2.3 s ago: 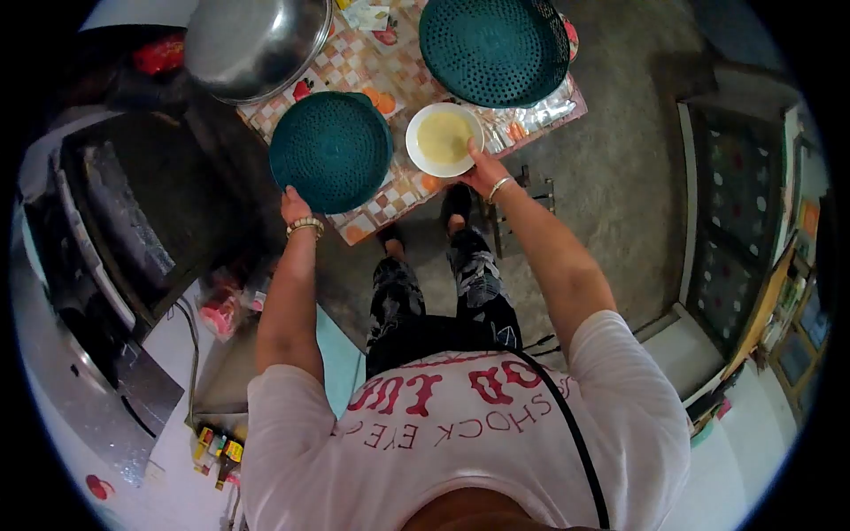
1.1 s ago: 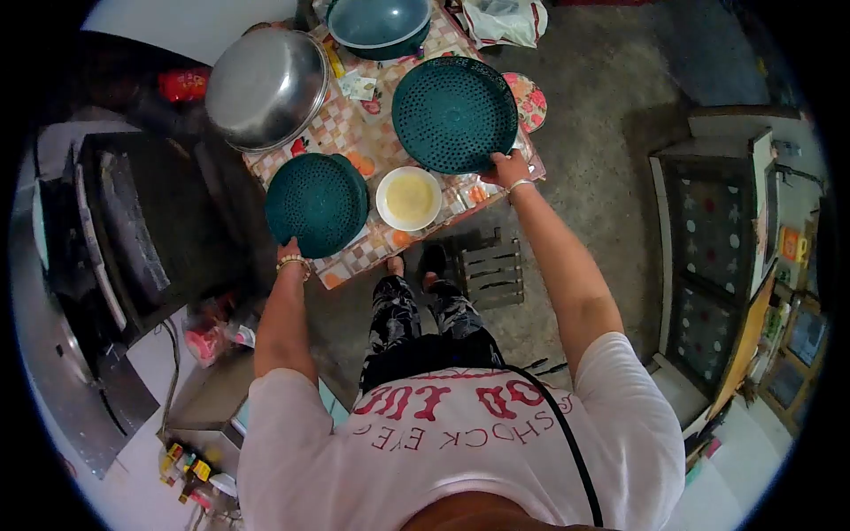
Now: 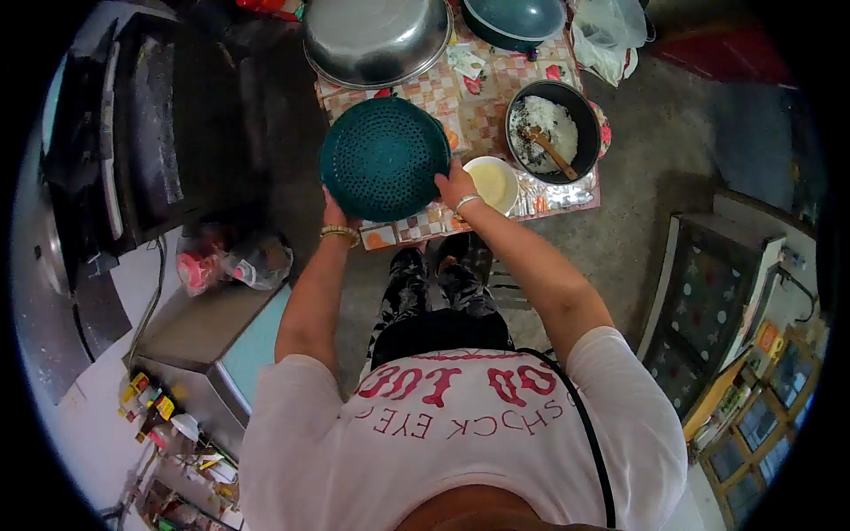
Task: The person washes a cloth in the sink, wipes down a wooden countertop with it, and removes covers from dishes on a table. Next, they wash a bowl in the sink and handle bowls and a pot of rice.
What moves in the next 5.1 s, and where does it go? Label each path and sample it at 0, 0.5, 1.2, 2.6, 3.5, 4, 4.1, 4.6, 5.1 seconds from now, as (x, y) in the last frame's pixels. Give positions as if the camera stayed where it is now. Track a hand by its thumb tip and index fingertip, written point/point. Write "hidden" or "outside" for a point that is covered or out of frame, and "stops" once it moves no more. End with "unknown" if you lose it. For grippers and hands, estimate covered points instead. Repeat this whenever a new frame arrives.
green perforated food cover: (384, 158) (389, 153) (408, 92) (394, 109) (386, 116) (377, 120) (375, 121) (379, 127) (369, 153)
translucent plastic lid: (515, 15) (515, 15) (515, 15) (509, 3) (514, 72) (486, 88) (493, 97) stops
left hand: (320, 186)/(346, 181) (323, 182)/(349, 177) (307, 172)/(326, 176) (366, 184)/(369, 184) (361, 182)/(366, 180) (346, 177)/(361, 177) (333, 181)/(353, 180) (321, 154)/(340, 156) (325, 200)/(327, 194)
right hand: (436, 176)/(446, 163) (435, 184)/(452, 169) (469, 204)/(464, 200) outside (507, 47)/(514, 33) (463, 69)/(465, 51) (452, 97)/(457, 81) (423, 134)/(436, 124) (414, 148)/(424, 138)

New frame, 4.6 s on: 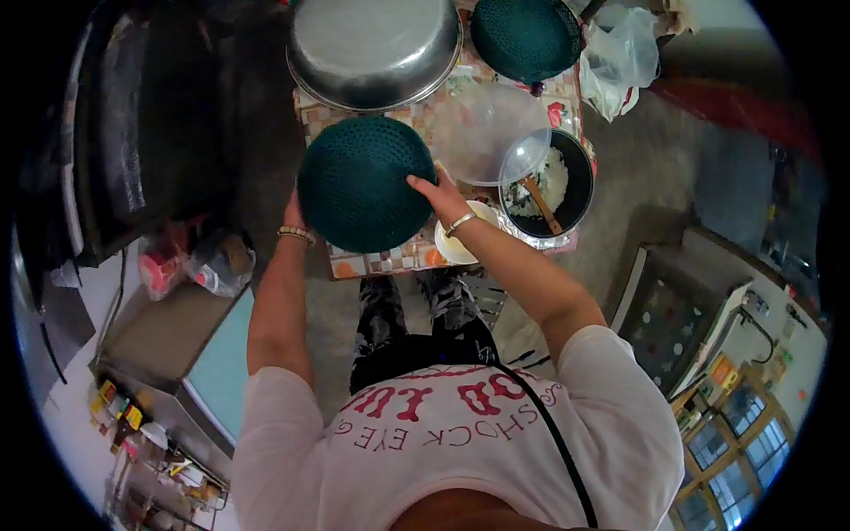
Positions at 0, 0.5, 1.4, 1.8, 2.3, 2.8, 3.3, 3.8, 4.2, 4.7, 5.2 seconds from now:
green perforated food cover: (365, 183) (351, 215) (562, 21) (556, 11) stops
translucent plastic lid: (490, 133) (490, 133) (490, 133) (490, 133) (490, 133) (488, 134) (484, 149) (586, 1) (577, 1) (574, 3) (573, 12)
left hand: (294, 180)/(313, 180) (295, 230)/(297, 220) outside outside outside (401, 181)/(398, 178) (362, 229)/(364, 228) (335, 264)/(336, 266) (323, 306)/(325, 309) (334, 276)/(335, 278) (327, 276)/(330, 278)
right hand: (410, 179)/(423, 161) (400, 205)/(411, 182) (625, 28)/(607, 29) (615, 26)/(597, 30) (630, 43)/(621, 46) (493, 118)/(502, 101) (523, 152)/(541, 132) outside outside outside (641, 57)/(655, 55)

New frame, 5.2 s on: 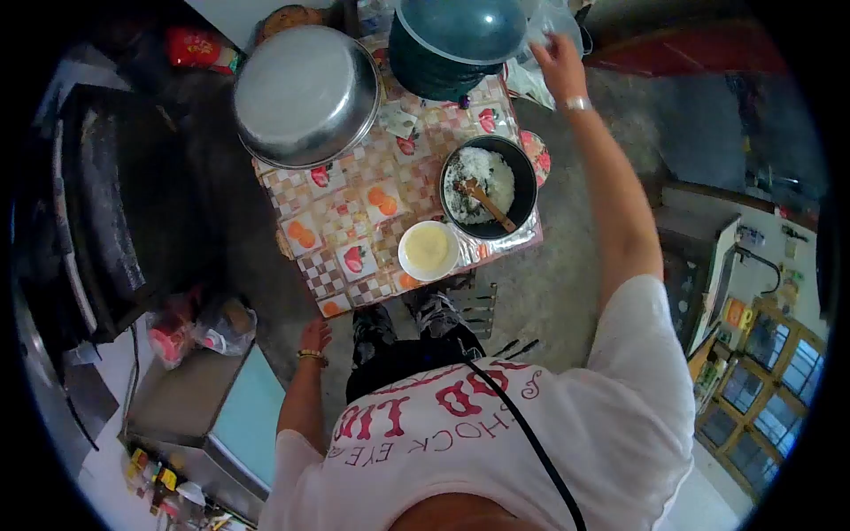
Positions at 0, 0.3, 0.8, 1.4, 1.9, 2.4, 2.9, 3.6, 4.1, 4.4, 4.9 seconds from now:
white bowl of yellow liquid: (428, 250) (428, 250) (428, 250) (426, 245) (510, 286) (615, 386) (643, 412) (675, 411) (695, 375) (699, 366) (702, 366)
rice cooker pot with rice: (487, 187) (487, 187) (498, 193) (557, 370) (506, 440) (538, 472) (572, 475) (640, 454) (671, 427) (679, 414) (684, 407)
wooden rice paddle: (487, 204) (487, 204) (494, 211) (542, 378) (492, 441) (525, 471) (562, 473) (632, 453) (665, 429) (673, 416) (676, 410)
left hand: (317, 316)/(321, 318) (340, 292)/(343, 291) (394, 283)/(392, 256) (409, 251)/(413, 248) (495, 281)/(489, 279) (614, 387)/(604, 378) (647, 408)/(641, 404) (678, 407)/(673, 405) (697, 371)/(691, 371) (701, 362)/(695, 363) (698, 387)/(695, 380)
right hand: (531, 44)/(548, 35) (529, 219)/(516, 229) (517, 218)/(507, 226) (547, 396)/(538, 393) (487, 454)/(479, 449) (518, 481)/(512, 478) (555, 484)/(552, 481) (629, 464)/(623, 460) (662, 438)/(659, 434) (671, 423)/(668, 421) (679, 420)/(675, 420)

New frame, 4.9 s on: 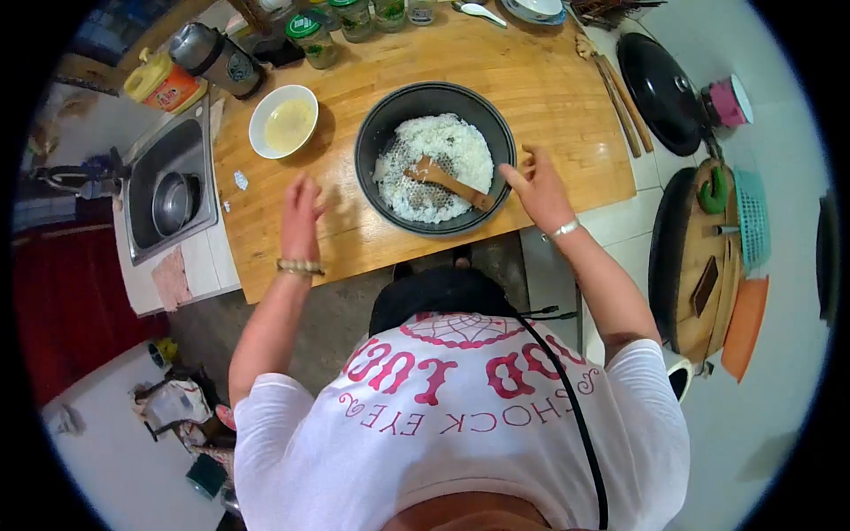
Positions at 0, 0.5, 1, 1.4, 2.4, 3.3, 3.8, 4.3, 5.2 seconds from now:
white bowl with red flower pattern: (538, 7) (538, 7) outside (605, 22) (146, 221) (135, 214) (134, 202) (135, 202) (138, 212)
left hand: (301, 179)/(301, 177) (372, 153)/(363, 136) (371, 154)/(364, 140) (313, 218)/(305, 200) (149, 331)/(151, 326) (127, 151)/(123, 140) (119, 156)/(120, 145) (118, 164)/(115, 150) (116, 166)/(114, 151)
right hand: (503, 163)/(514, 161) (557, 10)/(564, 15) (554, 3)/(557, 5) (613, 54)/(606, 43) (153, 217)/(163, 210) (134, 217)/(149, 203) (132, 204)/(155, 195) (139, 195)/(146, 196) (143, 187)/(147, 204)

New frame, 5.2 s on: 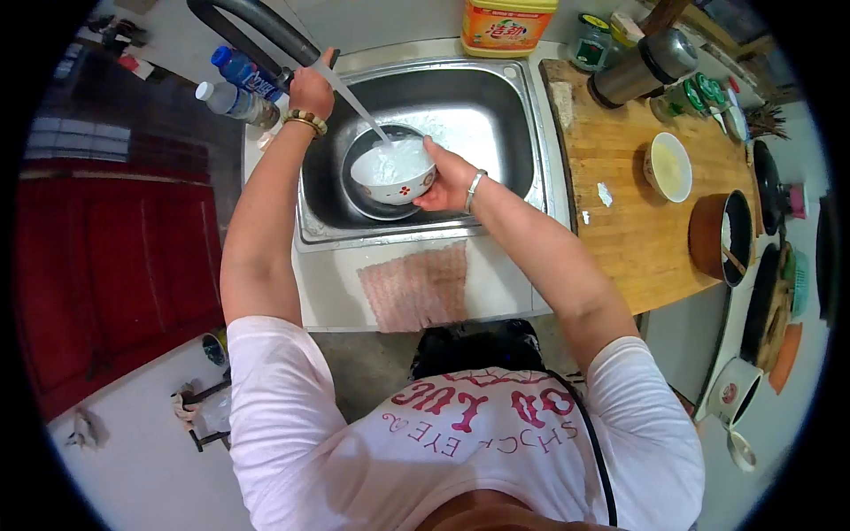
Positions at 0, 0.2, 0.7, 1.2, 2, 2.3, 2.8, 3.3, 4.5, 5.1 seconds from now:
white bowl with red flower pattern: (393, 171) (414, 159) (413, 131) (395, 168) (390, 174) (416, 148) (404, 163) (448, 113) (466, 203) (659, 285)
left hand: (321, 76)/(332, 49) (321, 76)/(331, 50) (322, 75)/(331, 48) (323, 74)/(333, 49) (323, 78)/(332, 51) (322, 79)/(330, 54) (321, 76)/(331, 49) (329, 96)/(322, 73) (377, 170)/(420, 158) (659, 268)/(650, 279)
right hand: (427, 134)/(406, 164) (427, 135)/(434, 155) (435, 135)/(428, 130) (423, 156)/(407, 168) (426, 141)/(399, 167) (432, 139)/(437, 143) (423, 142)/(418, 156) (448, 160)/(448, 111) (468, 241)/(470, 194) (687, 271)/(666, 275)

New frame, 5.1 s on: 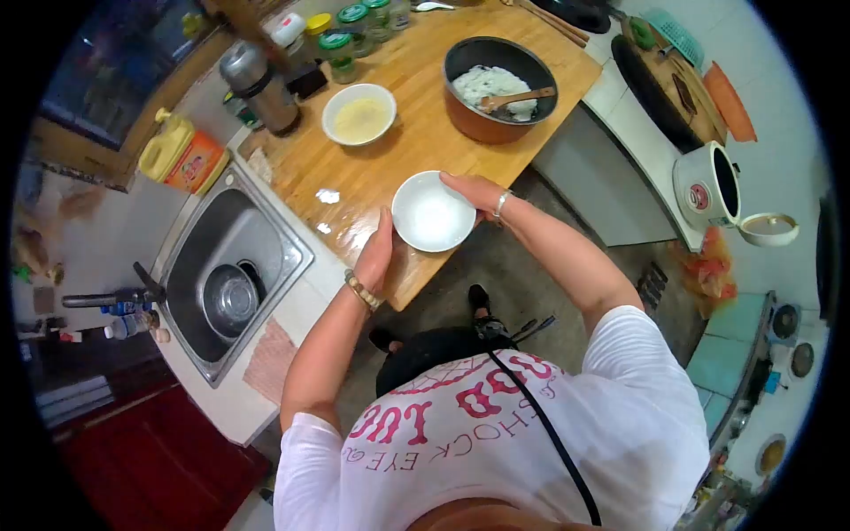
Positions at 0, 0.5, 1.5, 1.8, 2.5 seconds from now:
white bowl with red flower pattern: (433, 211) (455, 189) (439, 185) (430, 192) (470, 151)
left hand: (385, 209)/(412, 218) (420, 179)/(439, 190) (408, 170)/(404, 173) (404, 185)/(402, 189) (502, 102)/(485, 115)
right hand: (440, 173)/(438, 194) (469, 170)/(466, 183) (458, 165)/(454, 171) (573, 149)/(559, 159) (528, 99)/(517, 98)

